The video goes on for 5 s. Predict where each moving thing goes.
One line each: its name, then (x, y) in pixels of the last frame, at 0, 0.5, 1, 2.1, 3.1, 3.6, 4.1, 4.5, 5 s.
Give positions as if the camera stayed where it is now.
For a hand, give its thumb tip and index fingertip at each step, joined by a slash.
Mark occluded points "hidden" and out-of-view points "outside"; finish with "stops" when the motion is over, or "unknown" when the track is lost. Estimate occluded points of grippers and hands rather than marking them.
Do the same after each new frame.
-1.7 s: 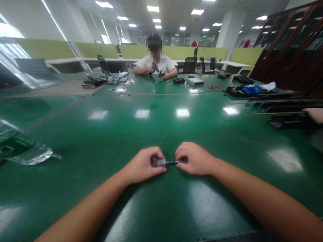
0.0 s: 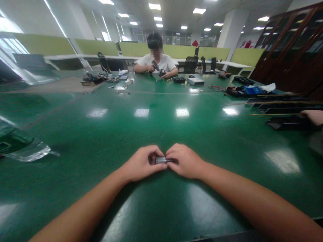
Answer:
right hand: (166, 164)/(165, 164) (169, 169)/(168, 162) (169, 164)/(167, 161) (171, 164)/(170, 162) (175, 162)/(174, 162) (178, 163)/(175, 161) (181, 162)/(179, 162) (182, 162)/(180, 162) (167, 164)/(166, 163)

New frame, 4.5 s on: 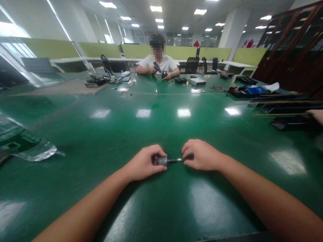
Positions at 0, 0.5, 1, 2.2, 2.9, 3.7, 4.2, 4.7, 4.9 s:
right hand: (184, 163)/(182, 162) (170, 164)/(168, 163) (172, 165)/(170, 161) (172, 164)/(171, 163) (175, 165)/(174, 162) (177, 163)/(176, 162) (179, 163)/(178, 162) (181, 163)/(180, 162) (184, 163)/(182, 162)

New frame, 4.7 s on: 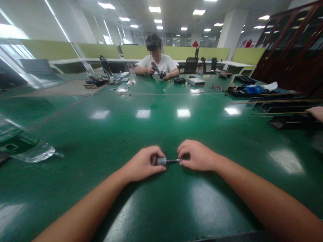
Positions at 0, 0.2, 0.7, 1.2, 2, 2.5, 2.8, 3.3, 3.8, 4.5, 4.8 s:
right hand: (180, 163)/(179, 162) (183, 163)/(180, 162) (181, 163)/(179, 162) (169, 165)/(168, 164) (171, 169)/(171, 164) (171, 165)/(170, 163) (171, 166)/(170, 164) (172, 166)/(171, 164) (173, 166)/(172, 165) (176, 166)/(174, 164) (177, 166)/(176, 164)

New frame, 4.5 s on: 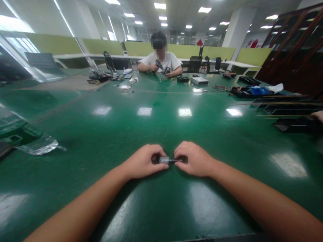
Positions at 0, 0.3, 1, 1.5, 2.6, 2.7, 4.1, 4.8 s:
right hand: (177, 164)/(176, 162) (178, 164)/(177, 163) (181, 163)/(180, 161) (184, 162)/(182, 162) (171, 164)/(170, 161) (173, 164)/(171, 160) (174, 163)/(173, 162) (176, 163)/(174, 162)

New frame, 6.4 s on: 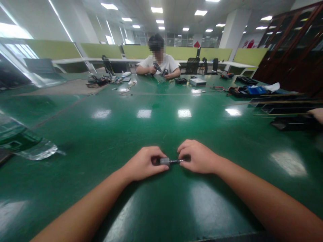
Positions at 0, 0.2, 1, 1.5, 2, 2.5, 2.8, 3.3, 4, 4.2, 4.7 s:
right hand: (182, 163)/(180, 162) (182, 163)/(181, 163) (188, 161)/(186, 161) (174, 163)/(173, 163) (175, 164)/(172, 160) (175, 164)/(172, 161) (174, 164)/(172, 162) stops

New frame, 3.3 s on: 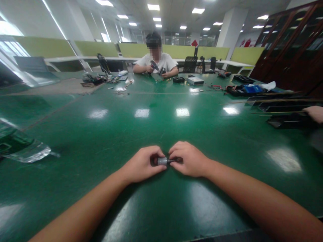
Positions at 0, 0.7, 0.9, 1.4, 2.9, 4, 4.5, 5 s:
right hand: (172, 164)/(170, 163) (173, 164)/(171, 164) (173, 164)/(171, 164) (173, 165)/(171, 163) (180, 164)/(179, 163) (187, 162)/(185, 162) (169, 165)/(168, 164) (172, 165)/(170, 160)

